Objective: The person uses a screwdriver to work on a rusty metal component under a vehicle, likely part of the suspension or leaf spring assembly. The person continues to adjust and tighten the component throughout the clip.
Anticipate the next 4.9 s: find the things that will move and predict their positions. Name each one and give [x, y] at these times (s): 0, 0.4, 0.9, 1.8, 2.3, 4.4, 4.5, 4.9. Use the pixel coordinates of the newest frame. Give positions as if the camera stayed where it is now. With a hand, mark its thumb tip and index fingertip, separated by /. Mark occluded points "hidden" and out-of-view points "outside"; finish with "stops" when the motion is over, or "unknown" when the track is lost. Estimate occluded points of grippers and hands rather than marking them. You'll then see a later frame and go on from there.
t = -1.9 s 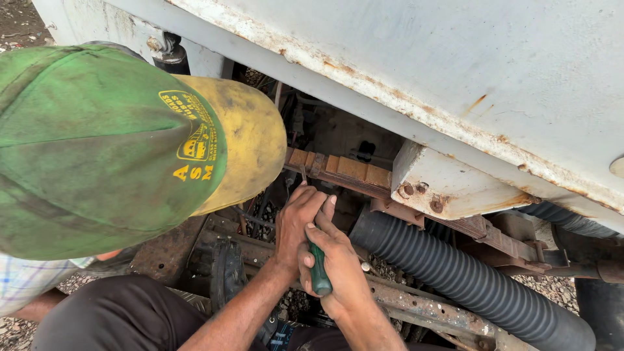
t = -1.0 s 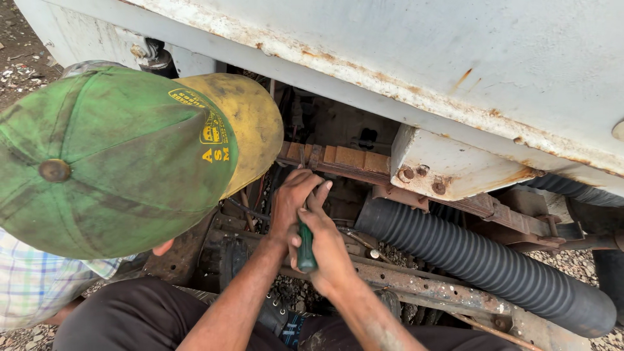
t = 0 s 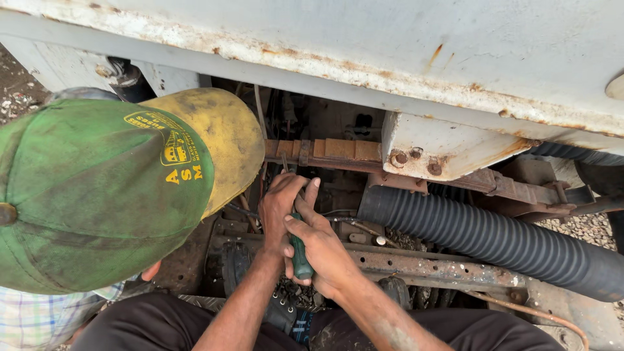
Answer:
green-handled screwdriver: [294, 218] [292, 223] [295, 223] [295, 220] [296, 218] hidden hidden [280, 231]
left hand: [322, 199]/[307, 182] [315, 208]/[304, 191] [312, 191]/[302, 190] [324, 199]/[312, 185] [317, 188]/[305, 191] unknown
right hand: [291, 218]/[289, 198] [287, 225]/[287, 203] [289, 225]/[283, 207] [293, 217]/[295, 199] [293, 214]/[296, 196] [368, 208]/[351, 193] [342, 215]/[329, 199] [278, 229]/[283, 208]

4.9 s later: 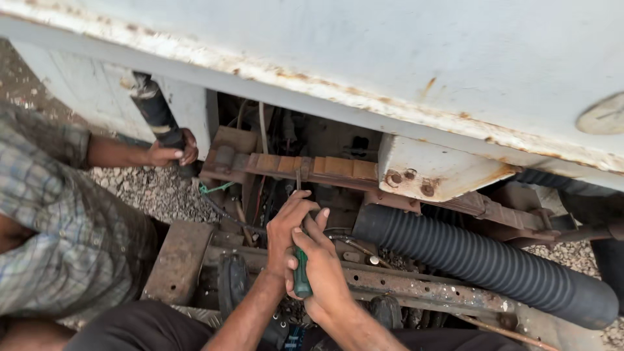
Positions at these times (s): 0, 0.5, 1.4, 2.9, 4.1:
green-handled screwdriver: [301, 236] [291, 222] [293, 236] [285, 236] [282, 228]
left hand: [305, 247]/[313, 203] [314, 208]/[303, 196] [309, 203]/[309, 186] [287, 181]/[299, 191] [291, 186]/[297, 209]
right hand: [298, 234]/[301, 218] [291, 224]/[297, 205] [282, 237]/[274, 215] [288, 231]/[270, 243] [288, 225]/[272, 230]

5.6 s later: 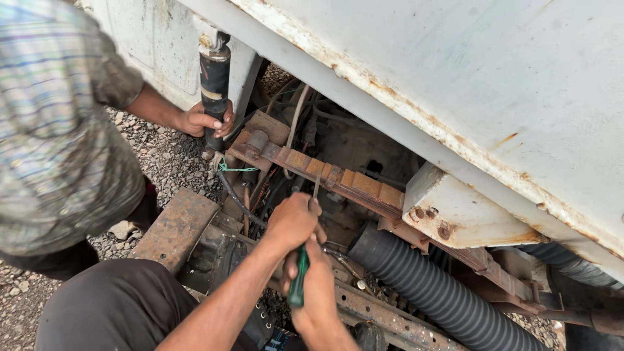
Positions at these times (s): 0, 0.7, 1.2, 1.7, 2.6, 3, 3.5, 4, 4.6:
green-handled screwdriver: [305, 242] [301, 249] [292, 241] [284, 243] [288, 221] [281, 225] [284, 243] [273, 247] [273, 231]
left hand: [314, 199]/[317, 211] [309, 206]/[305, 223] [301, 201]/[305, 214] [296, 204]/[295, 220] [302, 186]/[294, 191] [299, 190]/[289, 194] [300, 202]/[290, 205] [302, 207]/[294, 210] [297, 193]/[289, 198]
right hand: [311, 234]/[294, 247] [307, 247]/[288, 251] [305, 251]/[287, 260] [292, 244]/[270, 252] [296, 227]/[272, 241] [287, 230]/[266, 245] [291, 246]/[271, 256] [276, 254]/[263, 248] [273, 240]/[258, 237]

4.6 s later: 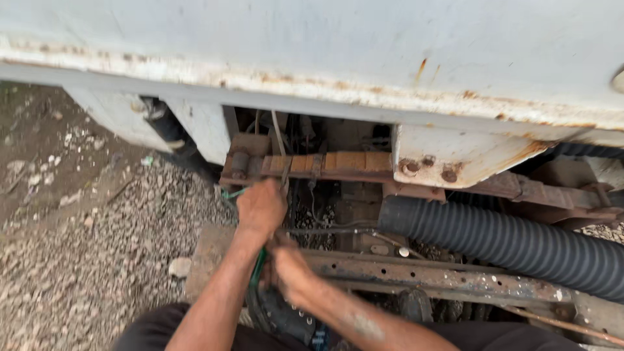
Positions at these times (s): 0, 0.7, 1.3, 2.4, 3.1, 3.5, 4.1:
green-handled screwdriver: [270, 232] [275, 239] [280, 228] [278, 228] [300, 211] [292, 235] [297, 228]
left hand: [280, 189]/[277, 197] [284, 207]/[280, 211] [284, 204]/[283, 205] [278, 197]/[276, 203] [277, 193]/[275, 192] [280, 216]/[290, 192] [287, 214]/[293, 198]
right hand: [269, 240]/[257, 243] [279, 247]/[264, 248] [285, 233]/[270, 245] [278, 232]/[266, 236] [301, 188]/[302, 209] [293, 227]/[286, 242] [298, 219]/[294, 234]

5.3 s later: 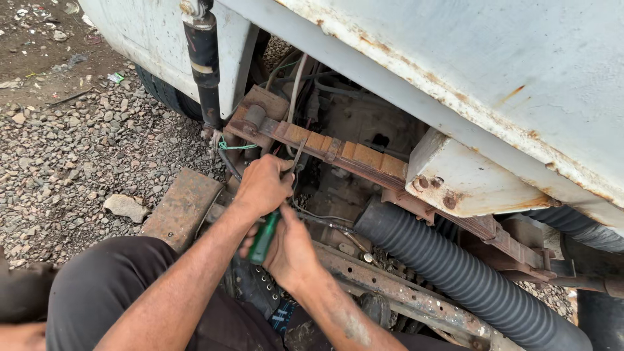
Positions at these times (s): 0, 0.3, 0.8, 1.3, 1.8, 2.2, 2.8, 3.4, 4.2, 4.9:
green-handled screwdriver: [278, 203] [263, 205] [267, 196] [276, 189] [284, 193] [274, 203] [270, 194] [269, 202] [280, 205] [289, 197]
left hand: [293, 177]/[293, 162] [279, 177]/[283, 169] [283, 170]/[286, 167] [294, 162]/[292, 162] [291, 165]/[288, 165] [284, 167]/[281, 170] [281, 165]/[275, 167] [283, 168]/[280, 171] [289, 173]/[285, 175] [300, 166]/[296, 169]
right hand: [285, 202]/[257, 217] [255, 212]/[234, 221] [266, 205]/[247, 215] [281, 196]/[258, 215] [282, 202]/[261, 221] [277, 213]/[256, 231] [273, 211]/[253, 231] [273, 213]/[252, 231] [293, 201]/[266, 213] [295, 201]/[273, 212]

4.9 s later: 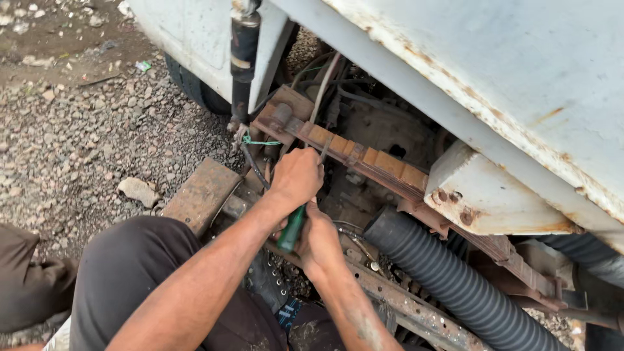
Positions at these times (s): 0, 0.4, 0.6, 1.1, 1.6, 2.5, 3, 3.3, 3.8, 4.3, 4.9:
green-handled screwdriver: [306, 197] [310, 188] [306, 198] [305, 200] [317, 205] [376, 174] [380, 177] [370, 175] [375, 180] [361, 176] [372, 184]
left hand: [319, 168]/[315, 170] [323, 162]/[318, 163] [320, 165]/[318, 165] [316, 163]/[312, 164] [315, 167]/[309, 171] [386, 173]/[383, 165] [400, 169]/[387, 169] [386, 167]/[382, 163] [395, 170]/[380, 168] [375, 166]/[371, 155] [391, 173]/[380, 172]
right hand: [312, 201]/[290, 209] [318, 189]/[298, 197] [315, 196]/[296, 204] [314, 196]/[297, 209] [325, 199]/[314, 213] [403, 184]/[402, 173] [439, 179]/[430, 175] [425, 180]/[424, 170] [436, 181]/[435, 174] [420, 181]/[419, 173] [439, 196]/[438, 187]

